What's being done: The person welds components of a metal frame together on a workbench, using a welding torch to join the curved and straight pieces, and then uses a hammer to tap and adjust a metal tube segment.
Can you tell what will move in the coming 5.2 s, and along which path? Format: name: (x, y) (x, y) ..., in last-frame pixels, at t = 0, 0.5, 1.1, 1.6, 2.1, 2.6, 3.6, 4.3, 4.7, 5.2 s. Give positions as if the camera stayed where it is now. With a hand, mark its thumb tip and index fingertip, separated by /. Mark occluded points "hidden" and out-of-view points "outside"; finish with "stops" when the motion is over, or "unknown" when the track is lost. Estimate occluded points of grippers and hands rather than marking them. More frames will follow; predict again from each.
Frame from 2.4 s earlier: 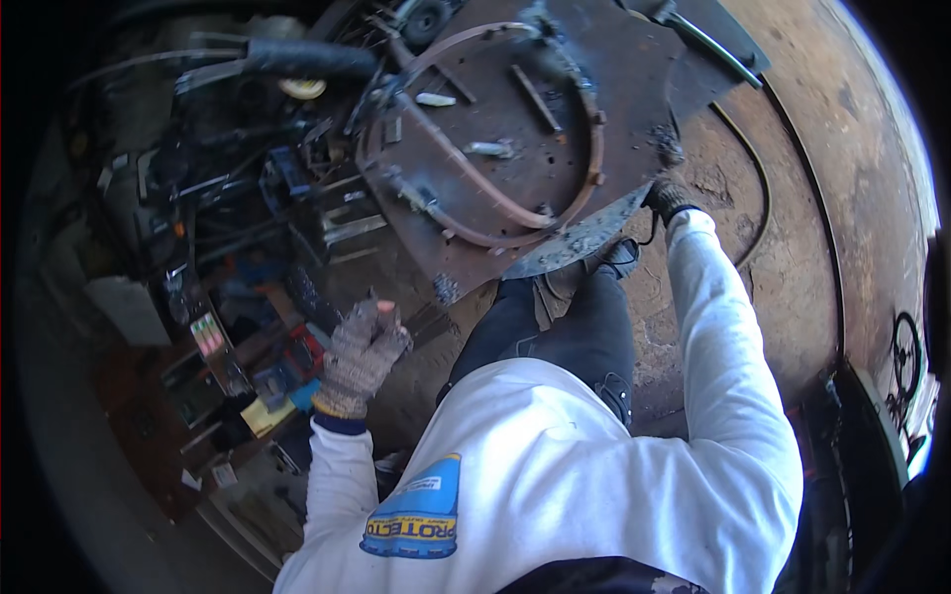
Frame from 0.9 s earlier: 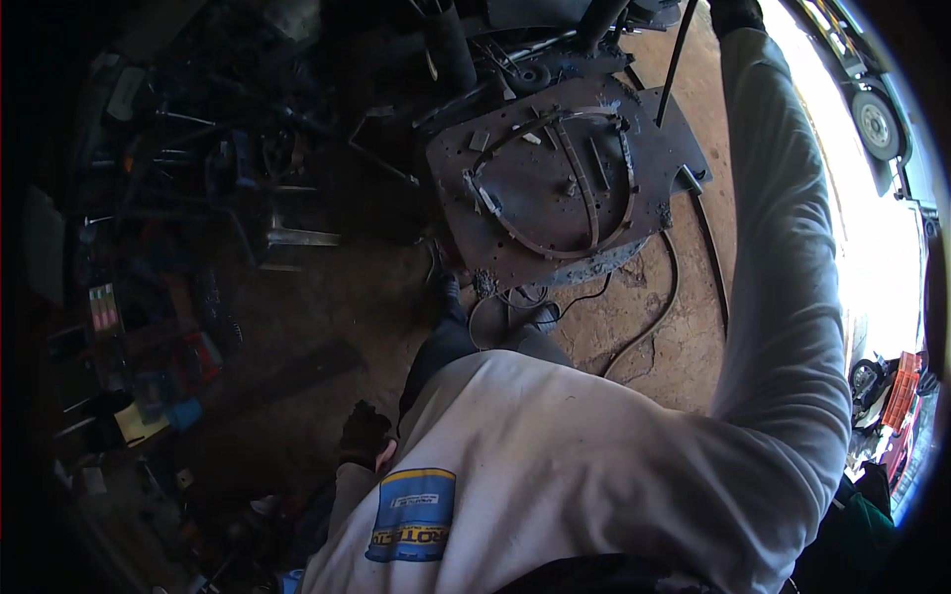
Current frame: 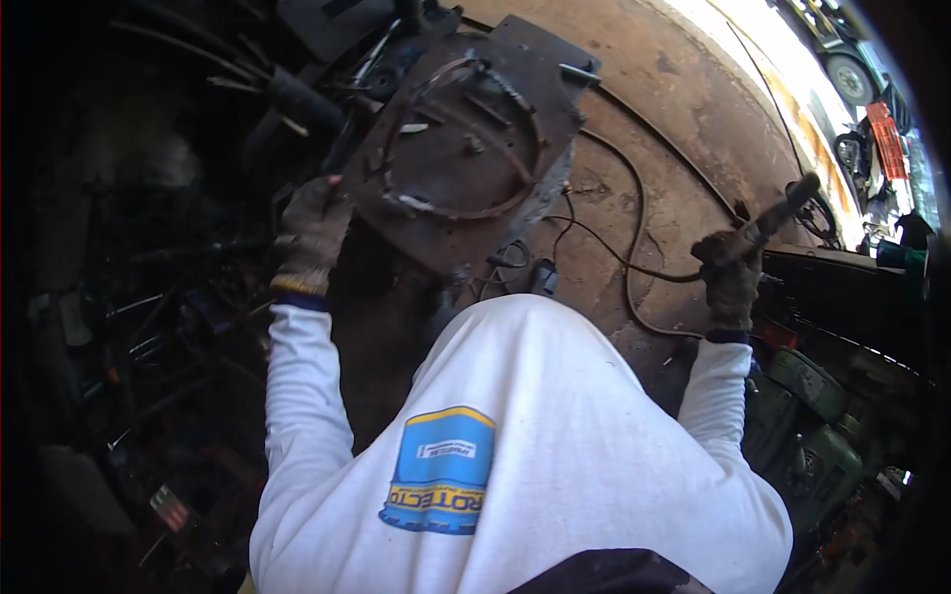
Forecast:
welding electrode holder with rod: (770, 220) (656, 380) (584, 403) (525, 426) (463, 421) (458, 401) (464, 400) (466, 401) (461, 394) (458, 388)
small metal piece: hidden hidden (377, 165) (390, 187) (395, 193) stops
left hand: (343, 199)/(337, 179) (383, 157)/(381, 139) (362, 169)/(368, 150) (376, 192)/(376, 175) (384, 197)/(387, 184) stops
right hand: (728, 246)/(726, 230) (606, 393)/(631, 377) (545, 415)/(565, 398) (498, 432)/(516, 409) (443, 426)/(471, 399) (448, 408)/(463, 382) (446, 409)/(470, 380) (446, 409)/(470, 379) (442, 405)/(465, 374) (438, 405)/(461, 370)

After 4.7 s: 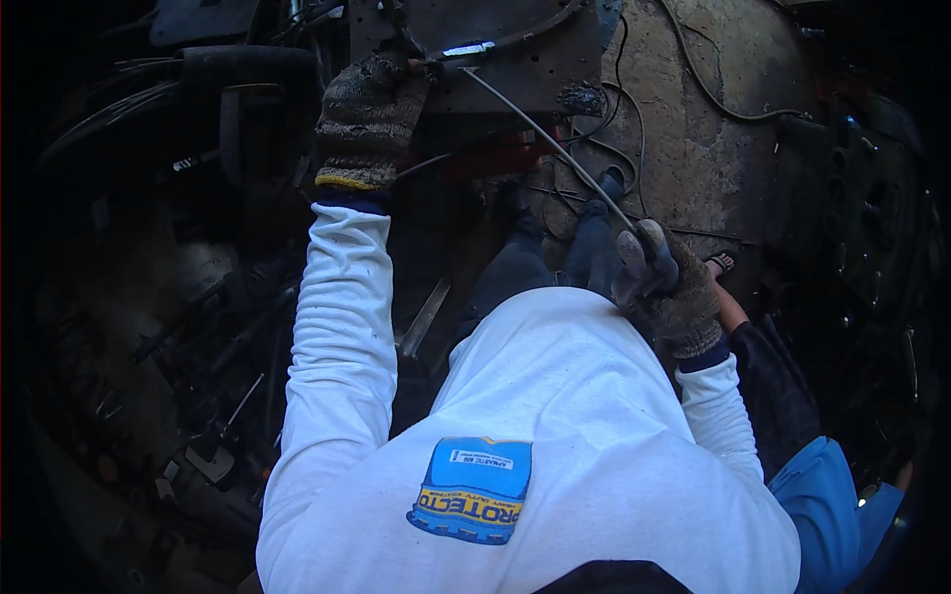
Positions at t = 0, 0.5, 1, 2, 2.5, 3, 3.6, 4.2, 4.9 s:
welding electrode holder with rod: (648, 257) (643, 250) (642, 240) (622, 246) (613, 249) (616, 247) (677, 278) (655, 268) (645, 265)
right hand: (633, 282)/(639, 231) (631, 284)/(634, 227) (623, 281)/(629, 217) (615, 278)/(624, 224) (620, 276)/(619, 232) (626, 266)/(619, 234) (679, 280)/(673, 252) (652, 286)/(662, 235) (635, 295)/(650, 235)

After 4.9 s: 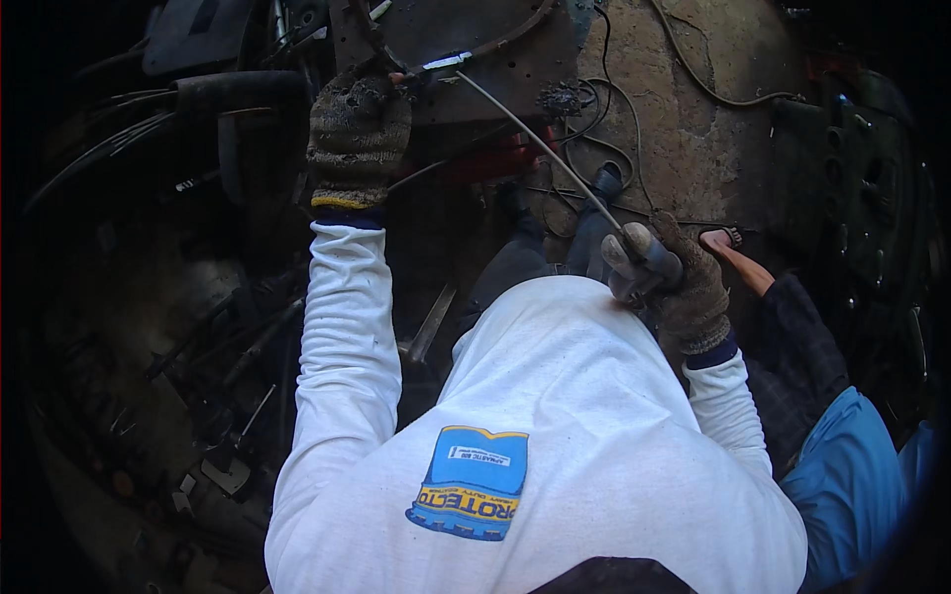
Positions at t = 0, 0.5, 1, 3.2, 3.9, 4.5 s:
welding electrode holder with rod: (640, 260) (612, 254) (611, 254) (595, 241) (603, 245) (632, 250)
left hand: (396, 91)/(399, 78) (394, 90)/(398, 77) (396, 91)/(400, 76) (400, 89)/(396, 72) (401, 91)/(391, 78) (365, 98)/(362, 87)
right hand: (632, 290)/(644, 230) (616, 288)/(628, 221) (615, 288)/(628, 219) (617, 269)/(623, 200) (617, 258)/(632, 216) (624, 274)/(636, 232)

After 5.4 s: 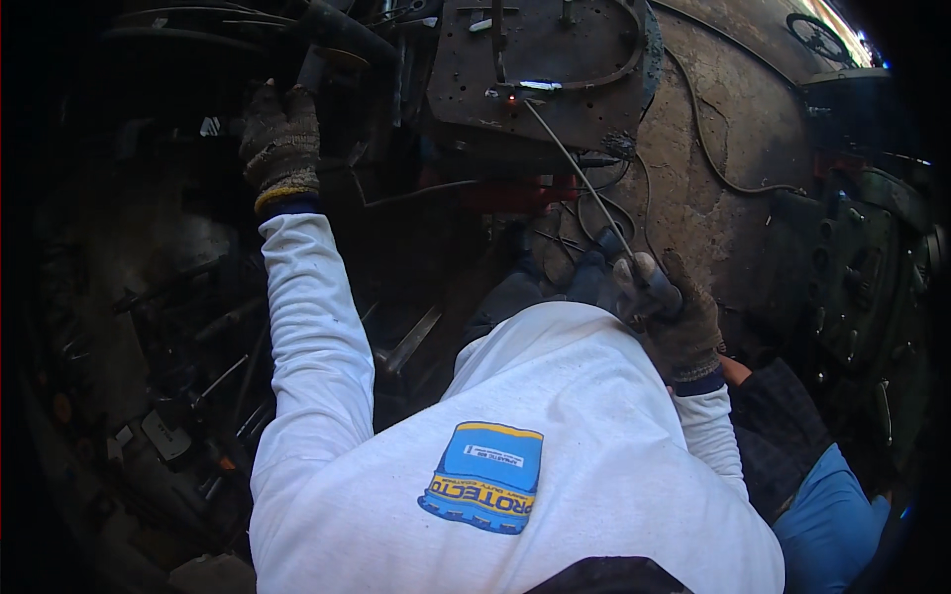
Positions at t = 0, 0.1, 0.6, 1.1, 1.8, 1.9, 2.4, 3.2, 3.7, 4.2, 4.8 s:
welding electrode holder with rod: (648, 287) (643, 287) (624, 274) (620, 269) (620, 263) (621, 261) (620, 259) (629, 271) (625, 256) stops
left hand: (300, 91)/(277, 81) (308, 101)/(304, 81) (305, 99)/(313, 76) (316, 98)/(311, 72) (335, 97)/(306, 73) (336, 91)/(303, 73) (338, 83)/(287, 71) (318, 92)/(321, 72) (332, 94)/(299, 74) (340, 82)/(291, 69) (329, 95)/(322, 67)
right hand: (632, 315)/(648, 274) (630, 315)/(646, 275) (623, 298)/(638, 267) (624, 294)/(636, 260) (628, 284)/(636, 245) (628, 281)/(634, 246) (626, 286)/(639, 257) (628, 289)/(642, 257) (630, 273)/(641, 252) (627, 279)/(637, 245) (616, 272)/(593, 243)

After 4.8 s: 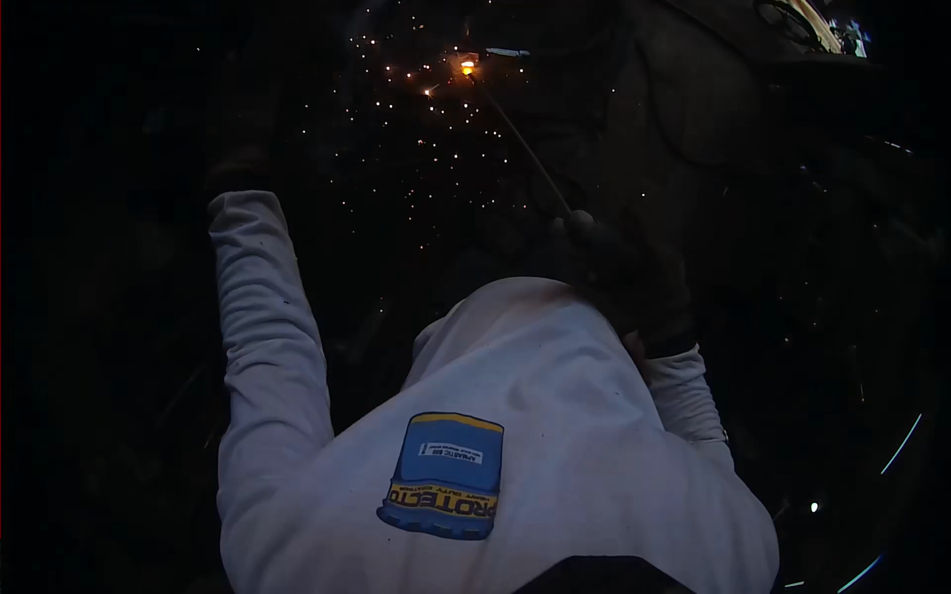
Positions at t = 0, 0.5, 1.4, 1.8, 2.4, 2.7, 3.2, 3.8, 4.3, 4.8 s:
welding electrode holder with rod: (591, 241) (590, 241) (587, 225) (584, 222) (593, 236) (584, 238) (586, 225) (581, 217) (581, 216) (633, 242)
left hand: (265, 80)/(258, 50) (246, 78)/(247, 53) (280, 65)/(235, 53) (277, 62)/(238, 55) (258, 78)/(236, 57) (259, 78)/(264, 50) (260, 61)/(236, 53) (274, 59)/(223, 51) (277, 58)/(227, 54) (260, 76)/(256, 54)
right hand: (585, 252)/(562, 224) (597, 246)/(601, 206) (590, 252)/(605, 216) (589, 248)/(608, 216) (574, 261)/(574, 213) (583, 262)/(586, 221) (596, 249)/(607, 219) (587, 242)/(609, 214) (596, 239)/(603, 210) (635, 231)/(629, 200)

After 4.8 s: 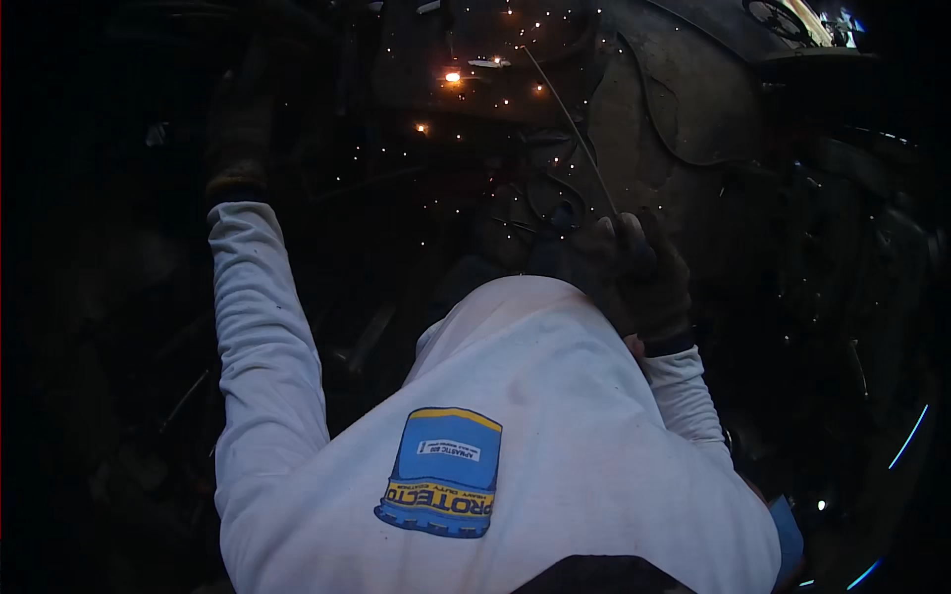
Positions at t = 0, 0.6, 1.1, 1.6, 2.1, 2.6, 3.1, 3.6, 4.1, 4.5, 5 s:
welding electrode holder with rod: (624, 248) (706, 141) (748, 82) (700, 6) outside outside (643, 23) (655, 20) (678, 26) (685, 63) (674, 62)
steel hammer: hidden hidden hidden outside outside outside outside outside (585, 31) (484, 117) (480, 127)
left hand: (262, 96)/(257, 74) (298, 234)/(281, 221) (493, 265)/(484, 243) (639, 131)/(632, 96) (692, 27)/(674, 4) (705, 47)/(687, 26) (676, 66)/(650, 60) (686, 58)/(664, 55) (705, 92)/(680, 80) (710, 125)/(685, 109) (717, 131)/(691, 112)
right hand: (627, 237)/(618, 207) (686, 186)/(689, 164) (721, 124)/(729, 106) (699, 44)/(696, 33) (691, 27)/(688, 22) outside outside outside (656, 52)/(608, 12) (584, 122)/(539, 91) (582, 127)/(536, 97)

